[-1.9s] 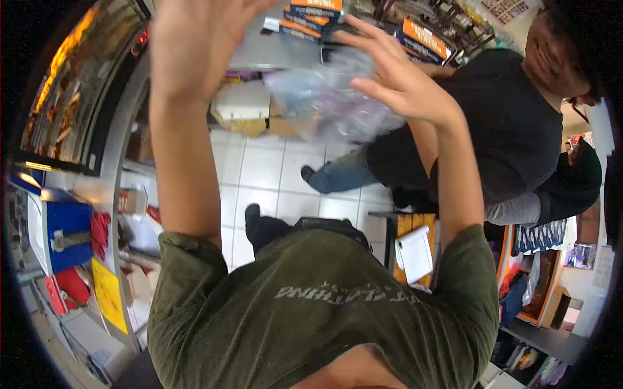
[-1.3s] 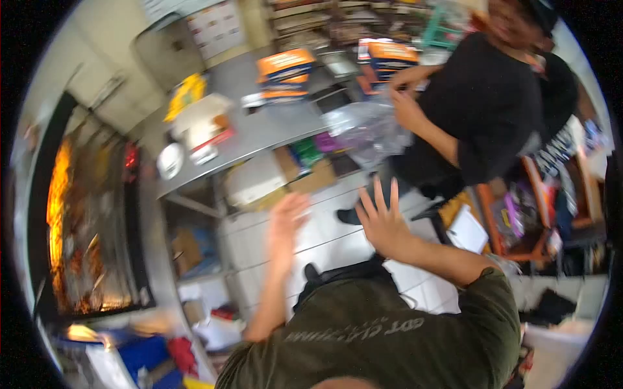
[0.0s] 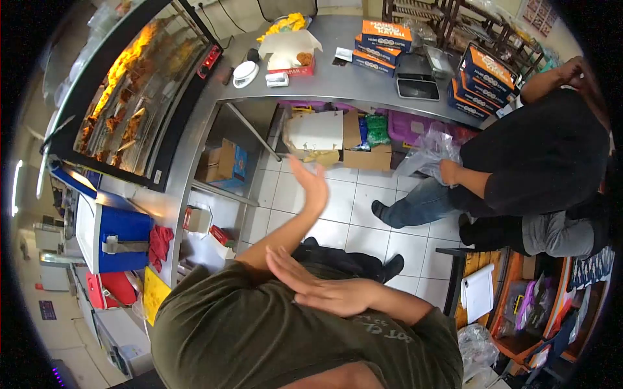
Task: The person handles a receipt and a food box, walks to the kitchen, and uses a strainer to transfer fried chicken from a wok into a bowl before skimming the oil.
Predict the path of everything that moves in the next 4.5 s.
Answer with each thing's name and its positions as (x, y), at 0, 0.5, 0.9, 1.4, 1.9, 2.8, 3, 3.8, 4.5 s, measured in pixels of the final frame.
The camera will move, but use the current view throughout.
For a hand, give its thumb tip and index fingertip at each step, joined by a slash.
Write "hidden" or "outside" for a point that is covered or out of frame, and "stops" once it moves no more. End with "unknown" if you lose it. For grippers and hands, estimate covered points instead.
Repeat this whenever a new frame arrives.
left hand: (324, 166)/(300, 156) (425, 194)/(445, 181) (364, 279)/(377, 268) (350, 170)/(374, 184) (336, 217)/(371, 193) (248, 236)/(277, 231) (247, 197)/(284, 192) (262, 122)/(290, 128) (269, 90)/(264, 83)
right hand: (295, 304)/(274, 256) (402, 276)/(396, 264) (335, 229)/(322, 196) (454, 297)/(415, 196) (470, 218)/(419, 221) (211, 259)/(210, 251) (280, 196)/(271, 206) (396, 84)/(377, 70) (307, 92)/(306, 99)

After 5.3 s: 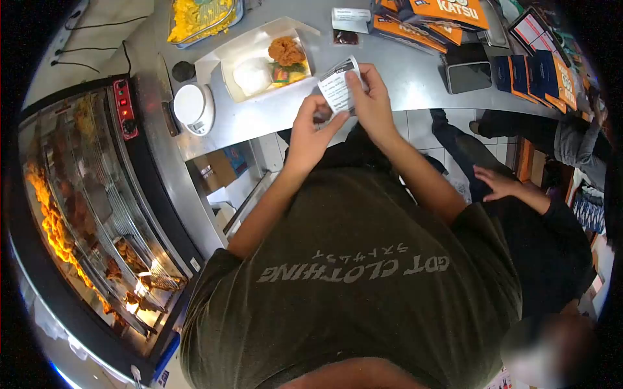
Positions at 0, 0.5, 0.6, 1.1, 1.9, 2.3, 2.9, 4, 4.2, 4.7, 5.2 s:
white paper receipt: (339, 86) (345, 100) (341, 99) (324, 96) (296, 108) (290, 112) (296, 107) (306, 104) stops
white and red food box: (267, 66) (267, 66) (267, 66) (267, 66) (254, 63) (265, 61) (265, 60) (278, 67) (277, 65) (279, 70) (280, 70)
left hand: (345, 117)/(334, 107) (355, 120)/(329, 97) (347, 120)/(319, 94) (300, 126)/(307, 110) (277, 129)/(284, 113) (269, 133)/(277, 117) (279, 140)/(283, 116) (242, 60)/(218, 58) (232, 58)/(208, 60) (229, 63)/(223, 64) (265, 99)/(262, 63)
right hand: (349, 76)/(347, 75) (362, 64)/(372, 57) (356, 59)/(369, 43) (342, 64)/(341, 51) (297, 58)/(305, 50) (299, 57)/(311, 55) (301, 44)/(310, 46) (293, 48)/(315, 42) (299, 36)/(315, 41) (304, 36)/(316, 44) (303, 89)/(280, 66)

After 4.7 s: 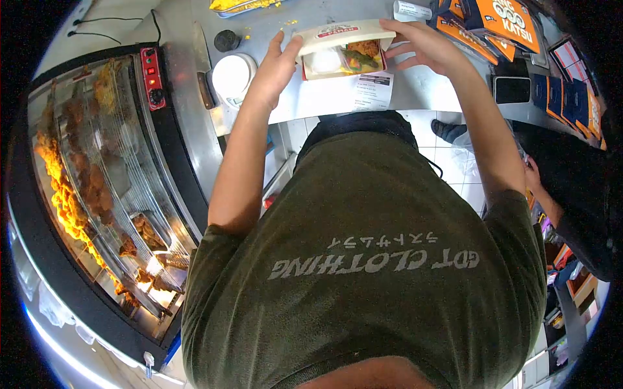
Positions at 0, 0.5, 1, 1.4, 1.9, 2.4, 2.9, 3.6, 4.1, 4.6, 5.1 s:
white paper receipt: (373, 90) (373, 90) (373, 90) (358, 96) (368, 80) (368, 86) (368, 86) (368, 86) hidden hidden hidden
white and red food box: (344, 53) (342, 52) (341, 51) (349, 50) (347, 36) (348, 36) (350, 38) (350, 38) hidden hidden hidden
left hand: (299, 37)/(282, 37) (326, 81)/(330, 43) (318, 79)/(339, 53) (347, 73)/(349, 46) (348, 49)/(334, 14) (338, 78)/(336, 58) (304, 142)/(334, 127) (385, 305)/(391, 294) (403, 336)/(402, 332) outside (320, 378)/(316, 377)
right hand: (384, 25)/(384, 34) (367, 76)/(348, 49) (371, 73)/(350, 57) (364, 111)/(373, 108) (371, 65)/(398, 54) (415, 128)/(419, 133) (448, 148)/(398, 168) (386, 279)/(380, 282) (407, 335)/(410, 328) outside/(332, 387) (319, 387)/(318, 385)

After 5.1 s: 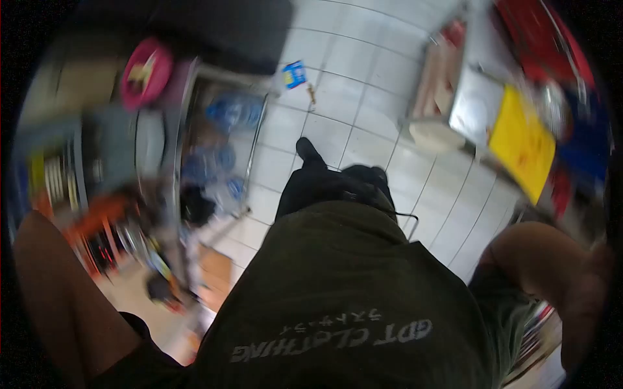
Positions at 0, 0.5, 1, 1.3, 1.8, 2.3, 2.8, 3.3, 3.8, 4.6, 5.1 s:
right hand: outside/(332, 383) (530, 304)/(538, 293) (391, 180)/(380, 179) (369, 60)/(361, 69) outside unknown

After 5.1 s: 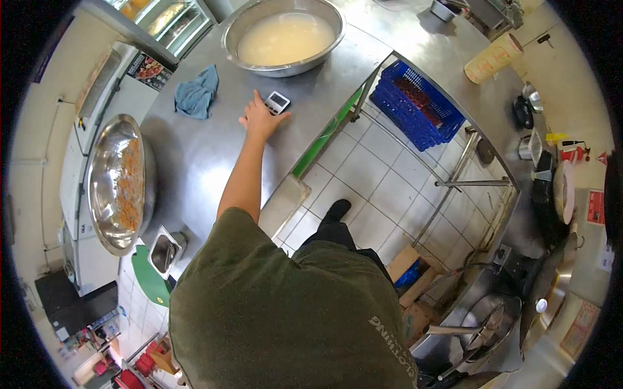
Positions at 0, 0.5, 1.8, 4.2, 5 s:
large steel bowl with fried crumbs: (120, 185) (120, 185) (120, 185) outside outside
left hand: (283, 112)/(254, 93) (292, 114)/(267, 102) (127, 296)/(123, 277) outside outside
right hand: (415, 315)/(409, 315) (430, 311)/(422, 310) (348, 338)/(343, 338) (256, 374)/(258, 370) (253, 375)/(252, 369)

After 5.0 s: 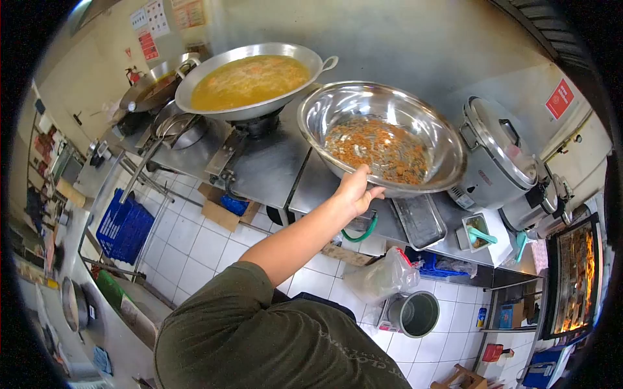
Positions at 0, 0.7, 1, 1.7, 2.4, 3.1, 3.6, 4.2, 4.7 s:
large steel bowl with fried crumbs: (382, 139) (377, 125) (369, 125) stops
long-handled mesh strainer: (163, 135) (163, 135) (163, 135) (163, 135) (148, 128) (137, 94) (254, 54) (300, 42) (267, 92)
left hand: (369, 168)/(373, 171) (370, 152)/(373, 157) (347, 221)/(345, 210) (204, 293)/(207, 297) (168, 286)/(171, 288) (180, 255)/(183, 257) (189, 253)/(193, 253) (193, 303)/(197, 304) (165, 267)/(170, 269)
right hand: (358, 329)/(356, 331) (359, 328)/(359, 330) (359, 312)/(359, 316) (172, 226)/(175, 228) (117, 151)/(119, 154) (110, 157)/(115, 161) (260, 85)/(256, 68) (285, 34)/(283, 28) (236, 80)/(241, 74)

